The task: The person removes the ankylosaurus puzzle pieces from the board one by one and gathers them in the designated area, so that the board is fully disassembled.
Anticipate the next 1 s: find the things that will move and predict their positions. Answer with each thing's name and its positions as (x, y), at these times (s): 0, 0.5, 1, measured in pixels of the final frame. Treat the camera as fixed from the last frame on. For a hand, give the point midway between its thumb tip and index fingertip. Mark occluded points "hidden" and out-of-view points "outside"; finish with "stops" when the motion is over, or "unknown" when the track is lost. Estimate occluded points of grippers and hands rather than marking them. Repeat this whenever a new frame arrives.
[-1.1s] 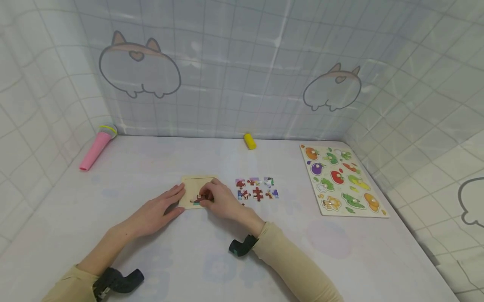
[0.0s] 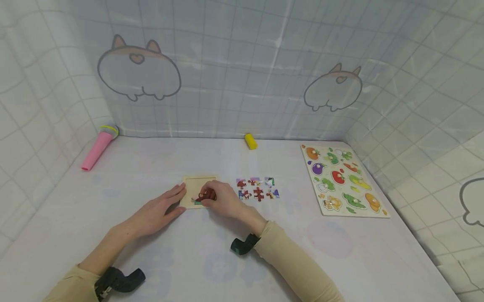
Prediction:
red and green jigsaw piece: (200, 200) (202, 199) (226, 196)
right hand: (193, 200) (195, 198) (218, 196)

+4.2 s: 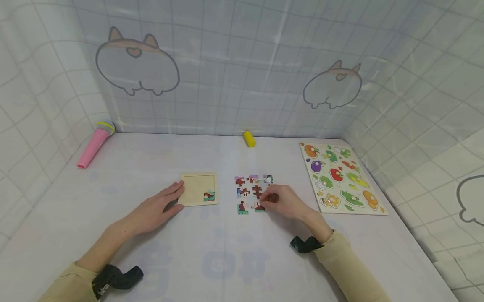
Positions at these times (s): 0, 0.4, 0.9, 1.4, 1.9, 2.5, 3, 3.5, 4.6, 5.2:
right hand: (254, 205) (254, 208) (254, 208) (255, 204) (249, 196) (207, 192) (201, 195) stops

